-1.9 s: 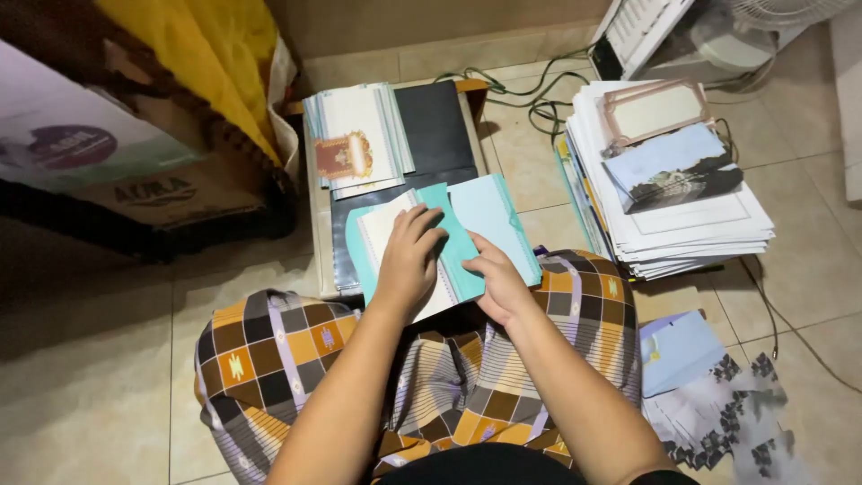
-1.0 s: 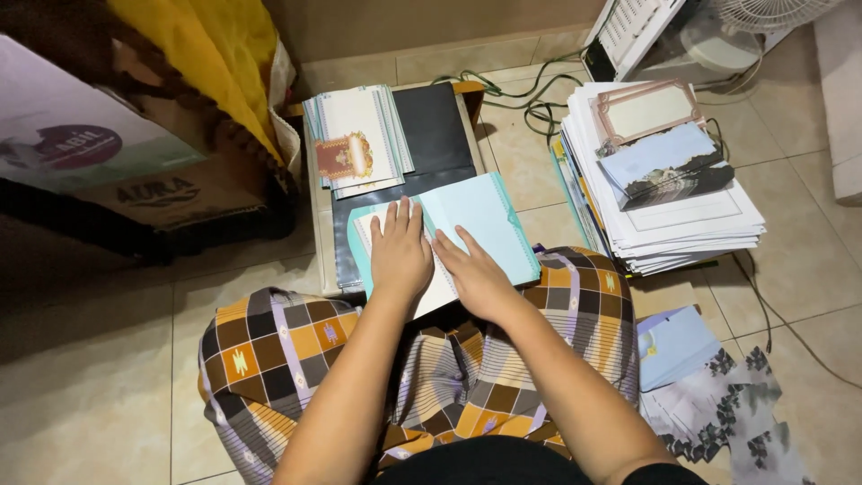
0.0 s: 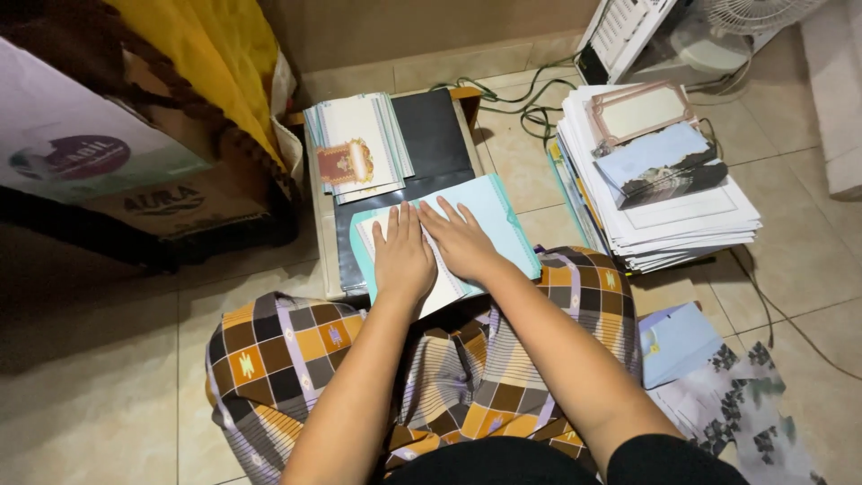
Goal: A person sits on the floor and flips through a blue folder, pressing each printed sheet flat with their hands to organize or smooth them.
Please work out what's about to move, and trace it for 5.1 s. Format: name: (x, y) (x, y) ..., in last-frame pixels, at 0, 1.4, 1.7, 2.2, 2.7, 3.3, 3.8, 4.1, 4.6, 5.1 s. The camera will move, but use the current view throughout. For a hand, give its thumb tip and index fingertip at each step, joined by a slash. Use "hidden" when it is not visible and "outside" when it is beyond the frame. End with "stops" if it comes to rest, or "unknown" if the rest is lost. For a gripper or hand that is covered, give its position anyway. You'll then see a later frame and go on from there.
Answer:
cream and teal invitation card: (418, 261) (416, 262) (414, 260) (414, 264) (414, 256) (408, 260) (380, 204) (355, 135) (355, 142) (355, 142)
left hand: (421, 237)/(414, 211) (424, 239)/(412, 212) (426, 240)/(412, 211) (427, 244)/(412, 216) (428, 247)/(413, 216) (468, 279)/(446, 250) (354, 216)/(372, 177) (347, 161)/(341, 138) (442, 199)/(427, 178) (448, 246)/(454, 245)
right hand: (437, 234)/(415, 211) (435, 229)/(412, 204) (457, 265)/(432, 239) (447, 252)/(426, 226) (428, 220)/(408, 199) (486, 236)/(471, 221) (483, 243)/(470, 230) (479, 243)/(467, 232) (507, 228)/(513, 211) (510, 247)/(527, 225)

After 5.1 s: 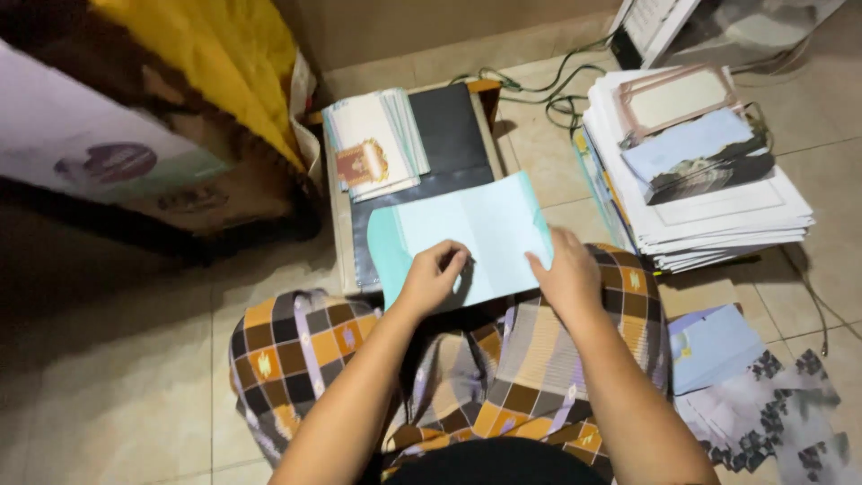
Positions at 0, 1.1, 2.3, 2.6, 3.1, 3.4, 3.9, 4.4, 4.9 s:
cream and teal invitation card: (461, 244) (445, 253) (440, 255) stops
left hand: (462, 256)/(469, 255) (425, 236)/(429, 222) (459, 244)/(456, 219) (458, 248)/(459, 218) (456, 239)/(454, 209) (451, 232)/(444, 203) stops
right hand: (528, 257)/(545, 233) (463, 272)/(467, 239) (466, 279)/(469, 243) (465, 265)/(468, 230) (470, 243)/(459, 216) (482, 271)/(461, 244) (477, 250)/(457, 222) (457, 224)/(446, 196) (476, 262)/(465, 234)

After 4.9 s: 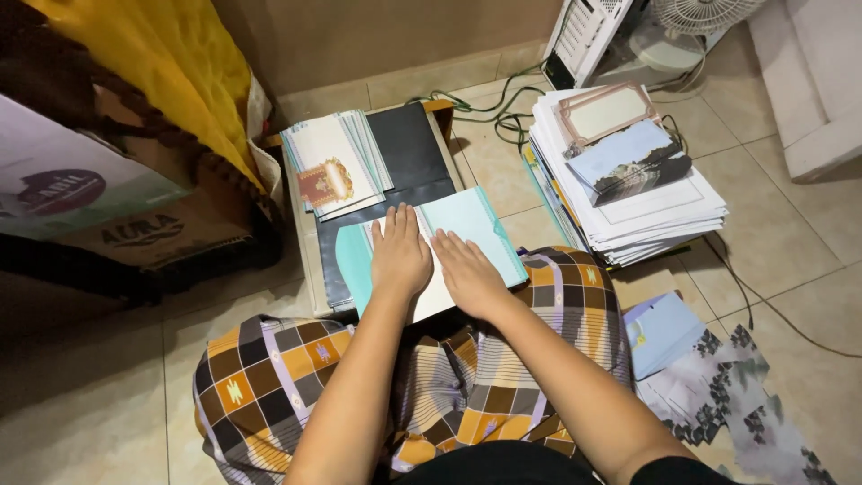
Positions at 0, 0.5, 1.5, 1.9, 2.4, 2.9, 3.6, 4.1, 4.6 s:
left hand: (418, 237)/(410, 211) (415, 240)/(411, 211) (424, 248)/(423, 222) (424, 250)/(419, 222) (422, 238)/(420, 212) (424, 247)/(423, 220) (422, 249)/(416, 220) stops
right hand: (445, 265)/(433, 238) (441, 279)/(435, 247) (434, 252)/(429, 223) (447, 283)/(436, 254) (449, 287)/(439, 256) (439, 253)/(433, 225) (443, 267)/(434, 238) (431, 234)/(421, 210) (449, 281)/(437, 254)

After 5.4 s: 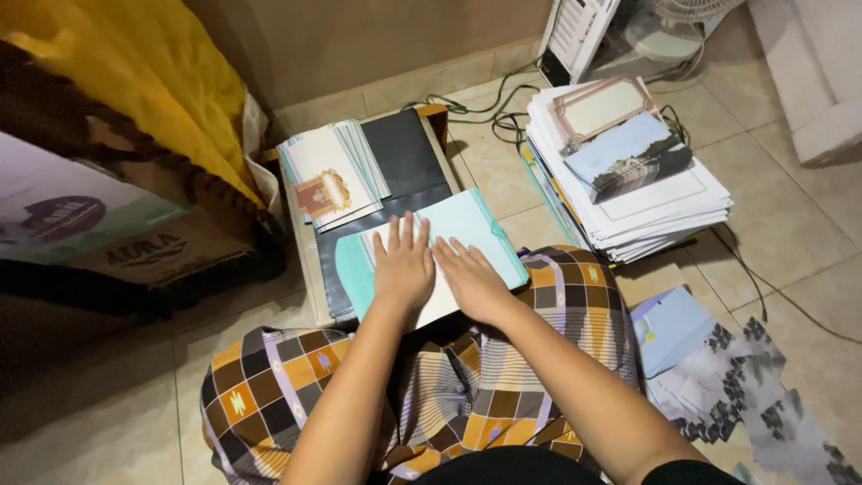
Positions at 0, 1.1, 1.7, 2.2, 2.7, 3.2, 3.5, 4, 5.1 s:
cream and teal invitation card: (407, 272) (408, 273) (408, 270) (409, 269) (388, 276) (409, 251) (408, 277) stops
left hand: (427, 251)/(425, 223) (426, 262)/(416, 231) (426, 260)/(415, 230) (424, 260)/(416, 230) (386, 278)/(397, 268) (373, 255)/(361, 237) (397, 264)/(383, 229) (414, 261)/(409, 235) (411, 258)/(405, 241)
right hand: (450, 271)/(433, 245) (462, 282)/(438, 258) (452, 264)/(424, 245) (466, 281)/(457, 264) (496, 242)/(485, 239) (463, 273)/(467, 239) (453, 278)/(444, 254) (463, 298)/(427, 277) (434, 257)/(411, 231)

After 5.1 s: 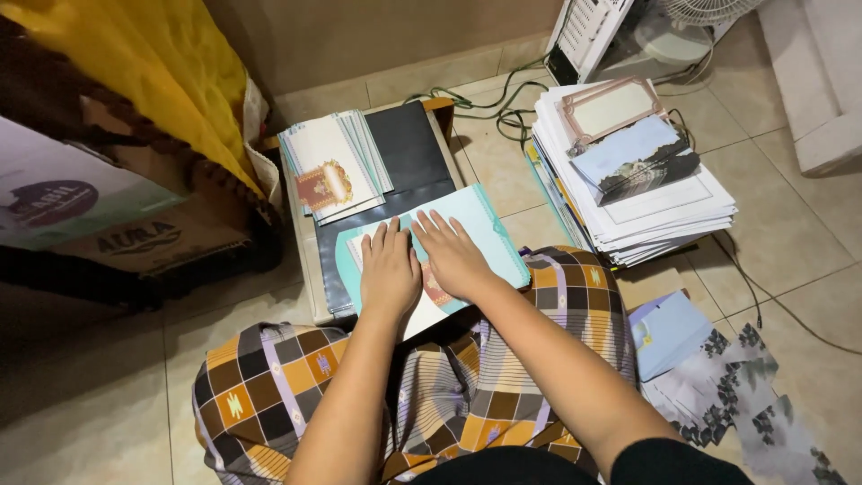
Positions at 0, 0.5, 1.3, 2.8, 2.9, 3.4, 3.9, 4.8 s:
right hand: (436, 252)/(413, 224) (437, 257)/(417, 228) (447, 280)/(428, 252) (448, 268)/(414, 246) (438, 250)/(404, 226) (466, 294)/(431, 270) (458, 285)/(434, 259) (453, 278)/(435, 253)

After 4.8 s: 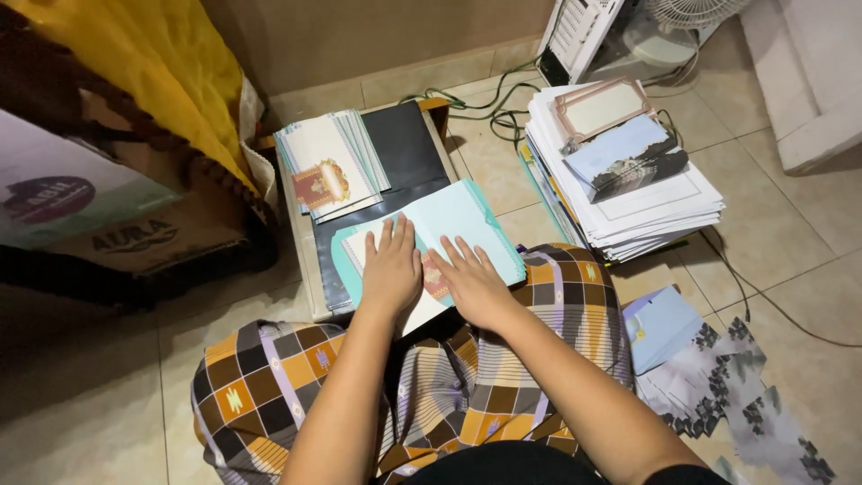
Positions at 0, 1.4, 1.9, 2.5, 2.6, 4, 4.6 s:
right hand: (447, 274)/(429, 250) (428, 249)/(410, 223) (447, 277)/(430, 254) (442, 285)/(434, 244) (449, 274)/(435, 236) (442, 277)/(419, 250) (450, 267)/(419, 247)

